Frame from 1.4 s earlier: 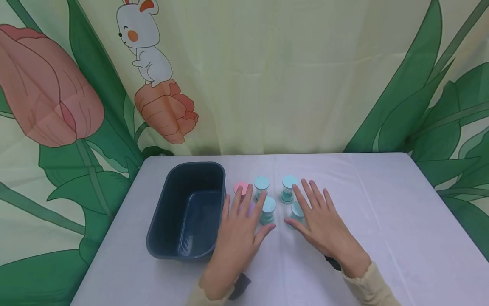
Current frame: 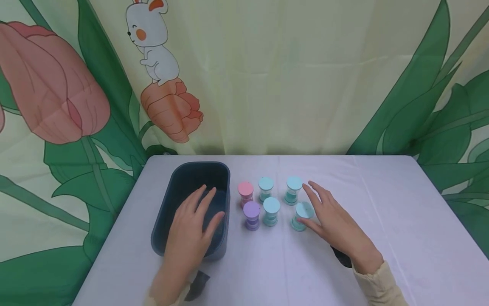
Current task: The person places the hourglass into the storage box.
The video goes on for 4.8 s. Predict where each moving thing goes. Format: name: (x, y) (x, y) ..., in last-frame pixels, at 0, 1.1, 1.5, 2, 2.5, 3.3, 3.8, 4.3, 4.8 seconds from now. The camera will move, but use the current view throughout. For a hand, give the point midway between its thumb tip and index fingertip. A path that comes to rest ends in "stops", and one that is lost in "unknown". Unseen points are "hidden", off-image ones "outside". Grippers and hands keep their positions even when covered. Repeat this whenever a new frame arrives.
left hand: (221, 203) (180, 203) (173, 201) (164, 199) (167, 194) stops
right hand: (304, 204) (302, 214) (302, 214) (302, 214) (302, 214) (302, 214) (301, 213) (301, 214) (296, 210)

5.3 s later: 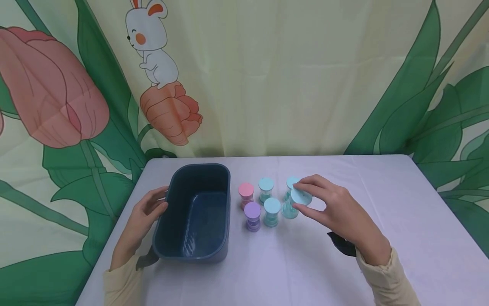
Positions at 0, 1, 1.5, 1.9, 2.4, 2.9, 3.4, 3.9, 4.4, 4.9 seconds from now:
teal hourglass: (296, 202) (270, 186) (258, 177) (246, 172) (231, 169) (219, 168) (211, 168) (205, 172) (201, 176) (197, 181)
right hand: (297, 200) (273, 183) (258, 176) (244, 171) (228, 168) (215, 164) (205, 165) (198, 169) (193, 172) (188, 176)

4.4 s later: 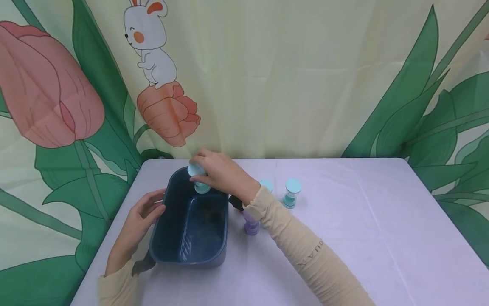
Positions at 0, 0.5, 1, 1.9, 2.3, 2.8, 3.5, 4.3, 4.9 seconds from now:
teal hourglass: (199, 178) (195, 183) (194, 184) (198, 188) (197, 191) stops
right hand: (192, 174) (186, 178) (185, 178) (189, 185) (188, 189) (189, 192) (188, 188) (205, 174) (231, 165)

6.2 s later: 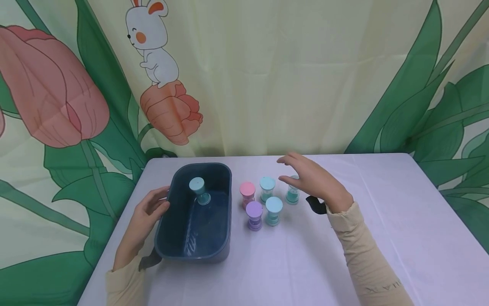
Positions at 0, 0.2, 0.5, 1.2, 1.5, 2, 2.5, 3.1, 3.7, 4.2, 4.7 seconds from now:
teal hourglass: (293, 191) (293, 191) (293, 191) (293, 191) (293, 191) (294, 189) (290, 187) (283, 179) (285, 172) (285, 169) (279, 165)
right hand: (283, 172) (290, 175) (297, 180) (300, 184) (296, 186) (295, 186) (292, 184) (286, 175) (288, 168) (289, 164) (282, 162)

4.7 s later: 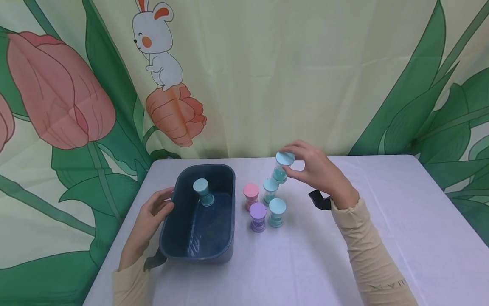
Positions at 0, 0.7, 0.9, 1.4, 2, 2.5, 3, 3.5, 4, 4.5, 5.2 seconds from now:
teal hourglass: (282, 167) (264, 164) (260, 164) (250, 164) (239, 163) (231, 166) (223, 168) (220, 173) (217, 177) (218, 182) (220, 185)
right hand: (285, 163) (266, 160) (260, 160) (251, 161) (239, 160) (231, 163) (222, 165) (218, 169) (214, 173) (214, 177) (216, 181)

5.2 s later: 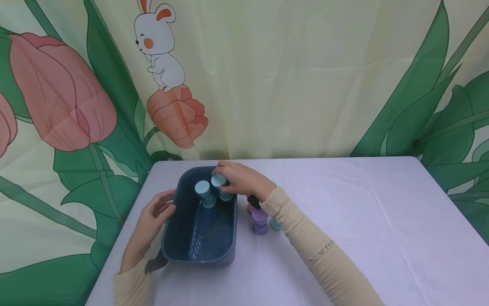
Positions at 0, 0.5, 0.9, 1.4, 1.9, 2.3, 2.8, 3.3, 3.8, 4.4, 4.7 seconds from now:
right hand: (218, 183) (217, 189) (217, 192) (216, 190) (218, 183) (226, 181) (242, 177) (255, 175) (267, 180) (272, 186) (272, 189)

